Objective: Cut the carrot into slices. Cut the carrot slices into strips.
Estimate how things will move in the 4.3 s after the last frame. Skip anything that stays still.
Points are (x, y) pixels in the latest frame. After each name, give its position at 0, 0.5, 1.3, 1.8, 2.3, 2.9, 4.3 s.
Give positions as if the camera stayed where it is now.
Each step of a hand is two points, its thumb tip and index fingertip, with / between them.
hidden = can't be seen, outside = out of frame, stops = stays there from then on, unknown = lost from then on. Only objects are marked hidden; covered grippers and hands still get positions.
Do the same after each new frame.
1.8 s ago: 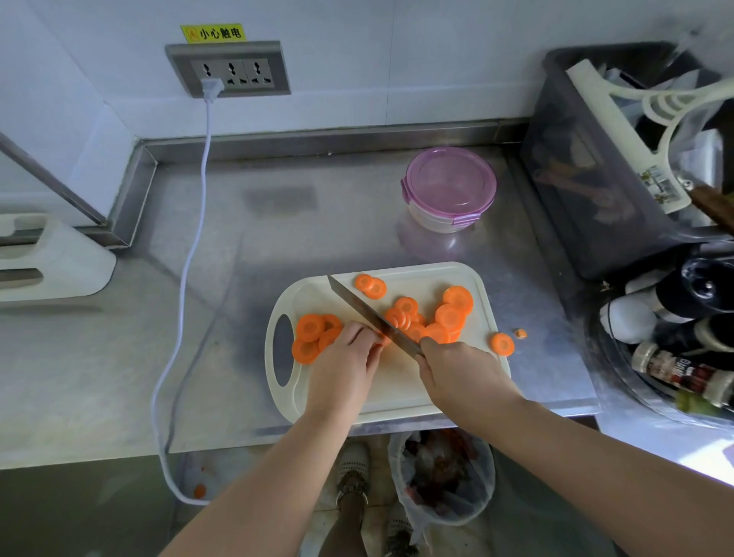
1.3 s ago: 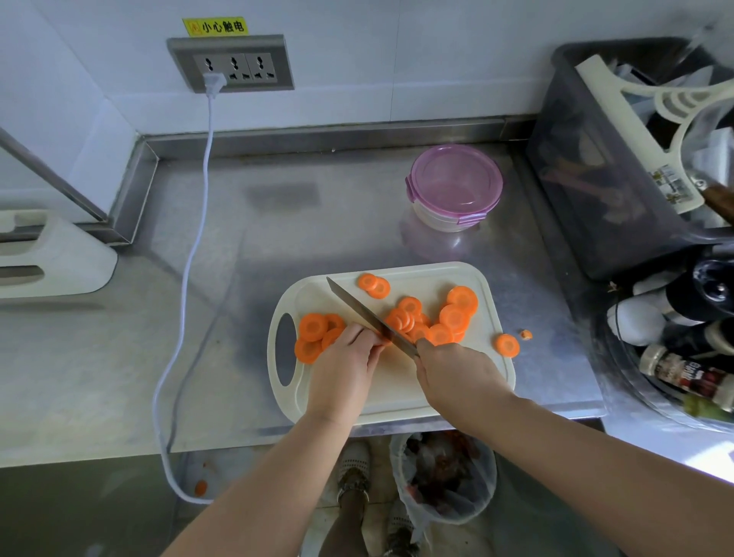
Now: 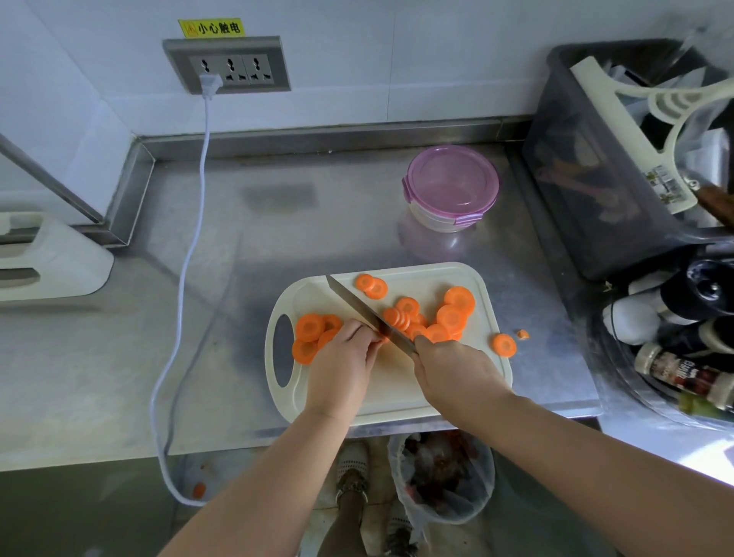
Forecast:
kitchen knife with black handle: (392, 334) (388, 336) (391, 335) (388, 337) (384, 341) (401, 320) (438, 318)
left hand: (378, 342)/(378, 338) (375, 341)/(373, 345) (379, 337)/(374, 342) (377, 339)/(372, 343) (369, 346)/(369, 349) (377, 340)/(373, 332) (386, 333)/(398, 303)
right hand: (427, 358)/(423, 349) (411, 353)/(413, 356) (414, 352)/(420, 354) (414, 356)/(419, 357) (416, 361)/(409, 356) (418, 331)/(429, 342) (461, 319)/(455, 310)

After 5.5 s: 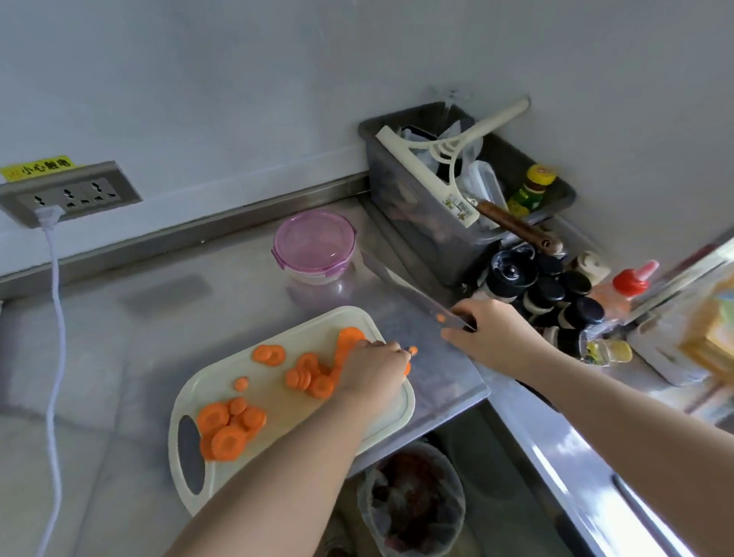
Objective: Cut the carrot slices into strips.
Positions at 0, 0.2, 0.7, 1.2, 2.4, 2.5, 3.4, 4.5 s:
kitchen knife with black handle: (436, 310) (439, 308) (378, 315) (379, 319) (393, 319) (391, 319) (382, 321) (385, 322)
round carrot slice: (405, 366) (406, 371) (287, 393) hidden hidden hidden hidden hidden
bunch of small carrot slices: (309, 376) (309, 376) (309, 376) (319, 378) (264, 395) stops
left hand: (392, 363)/(404, 345) (393, 365)/(407, 345) (288, 385)/(295, 378) (326, 377)/(325, 355) (349, 362)/(333, 347) (350, 363)/(336, 353) (292, 364)/(293, 350) (312, 386)/(305, 343)
right hand: (442, 327)/(448, 325) (446, 326)/(451, 319) (387, 329)/(395, 334) (385, 334)/(391, 330) (400, 336)/(405, 338) (399, 335)/(406, 339) (387, 334)/(393, 334) (393, 337)/(400, 343)

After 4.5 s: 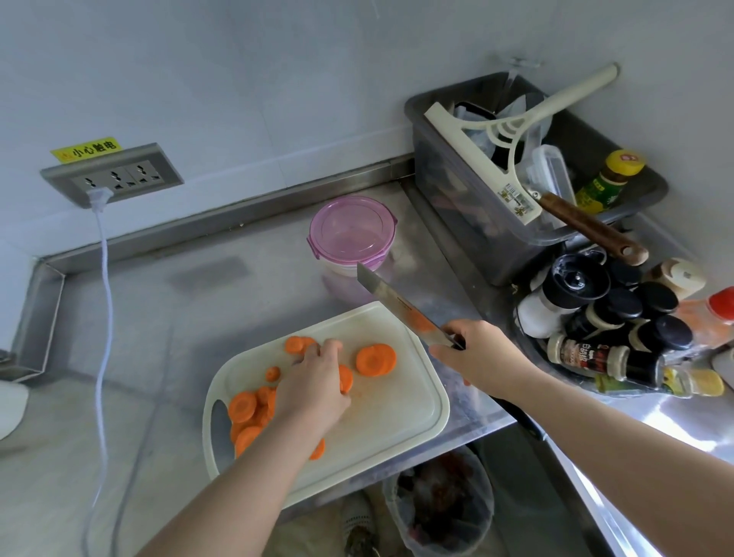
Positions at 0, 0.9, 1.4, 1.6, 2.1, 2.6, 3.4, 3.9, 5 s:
kitchen knife with black handle: (422, 326) (417, 352) (404, 369) (402, 373) (397, 368) (390, 360) (398, 345) (387, 365) (389, 362)
left hand: (341, 384)/(336, 339) (383, 371)/(370, 339) (368, 372)/(365, 361) (369, 372)/(364, 359) (372, 372)/(366, 360) (365, 368)/(361, 361) (366, 362)/(357, 354) (369, 362)/(362, 357) (370, 362)/(363, 358)
right hand: (430, 342)/(437, 351) (427, 368)/(423, 363) (419, 389)/(412, 379) (417, 391)/(412, 382) (407, 385)/(407, 381) (404, 377)/(402, 377) (412, 359)/(412, 357) (412, 389)/(400, 371) (412, 383)/(405, 369)

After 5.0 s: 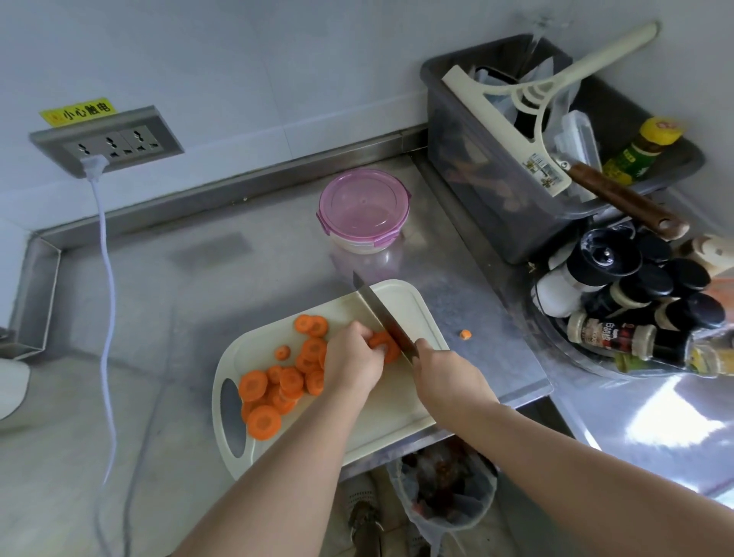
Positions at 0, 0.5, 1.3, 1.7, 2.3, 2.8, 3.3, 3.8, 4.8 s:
kitchen knife with black handle: (403, 341) (425, 344) (442, 360) (453, 320) (424, 337) (419, 340) (422, 333) (435, 335) (417, 365)
stack of large carrot slices: (384, 347) (388, 347) (388, 347) (388, 347) (388, 347) (388, 347) (388, 347) (385, 345) (389, 361)
small carrot sliver: hidden (409, 325) (364, 293) (389, 312) stops
left hand: (383, 341)/(376, 337) (331, 262)/(333, 249) (368, 294)/(360, 293) (393, 306)/(384, 305) (386, 311)/(378, 305) (383, 309)/(376, 306) (382, 309)/(380, 306) (397, 359)/(372, 319) (373, 350)/(368, 340)
right hand: (427, 362)/(419, 348) (459, 367)/(453, 345) (475, 366)/(456, 345) (463, 330)/(463, 343) (438, 348)/(434, 345) (438, 353)/(433, 347) (439, 348)/(435, 347) (455, 349)/(453, 354) (434, 383)/(433, 388)

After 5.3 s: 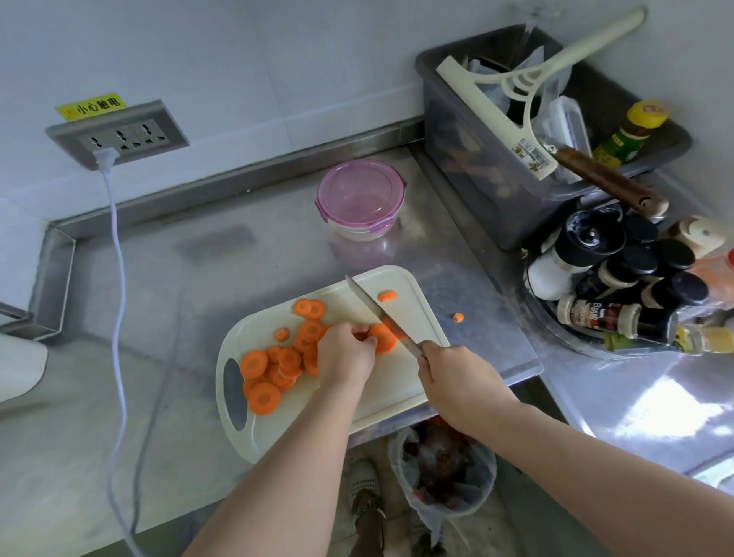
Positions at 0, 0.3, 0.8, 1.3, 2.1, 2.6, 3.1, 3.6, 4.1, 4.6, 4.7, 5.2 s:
kitchen knife with black handle: (405, 339) (402, 342) (400, 341) (403, 338) (397, 342) (403, 339) (395, 346) (393, 345) (395, 343) (392, 345) (392, 345) (399, 342)
right hand: (421, 351)/(419, 352) (428, 363)/(423, 356) (436, 379)/(421, 354) (422, 353)/(418, 351) (419, 359)/(415, 362) (421, 352)/(419, 355) (429, 381)/(417, 355) (434, 379)/(418, 355) (414, 355)/(412, 360) (434, 382)/(416, 359) (433, 383)/(416, 358) (413, 358)/(417, 369)

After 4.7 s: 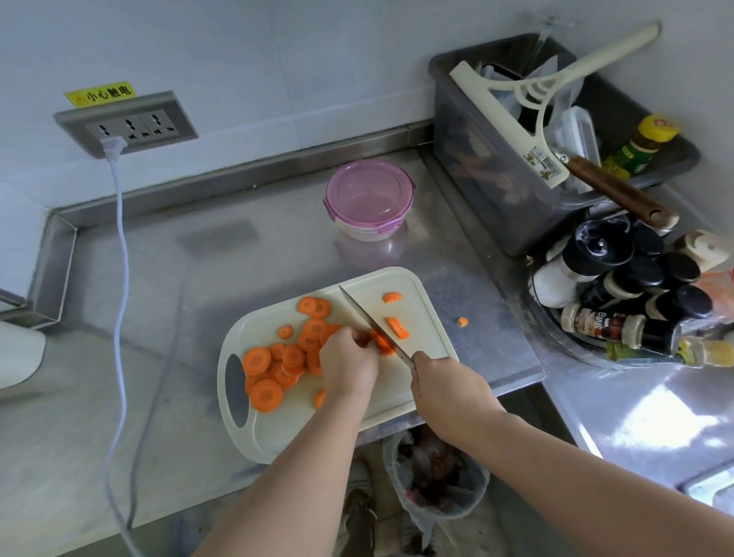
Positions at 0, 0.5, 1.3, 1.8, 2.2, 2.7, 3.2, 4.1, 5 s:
kitchen knife with black handle: (396, 347) (403, 344) (397, 350) (395, 350) (403, 343) (402, 346) (401, 344) (398, 348) (434, 376)
stack of large carrot slices: (382, 342) (382, 344) (381, 343) (381, 345) (382, 344) (386, 338) (385, 337) (385, 337) (406, 368)
left hand: (374, 336)/(372, 336) (371, 335)/(368, 332) (380, 341)/(376, 339) (376, 339)/(374, 342) (374, 337)/(371, 335) (382, 334)/(380, 335) (386, 333)/(384, 338) (377, 335)/(377, 337) (433, 374)/(421, 323)
right hand: (436, 386)/(420, 361) (418, 361)/(421, 371) (417, 372)/(416, 368) (419, 373)/(416, 371) (416, 357)/(417, 365) (422, 360)/(424, 362) (422, 365)/(421, 364) (434, 381)/(420, 362) (474, 411)/(461, 374)

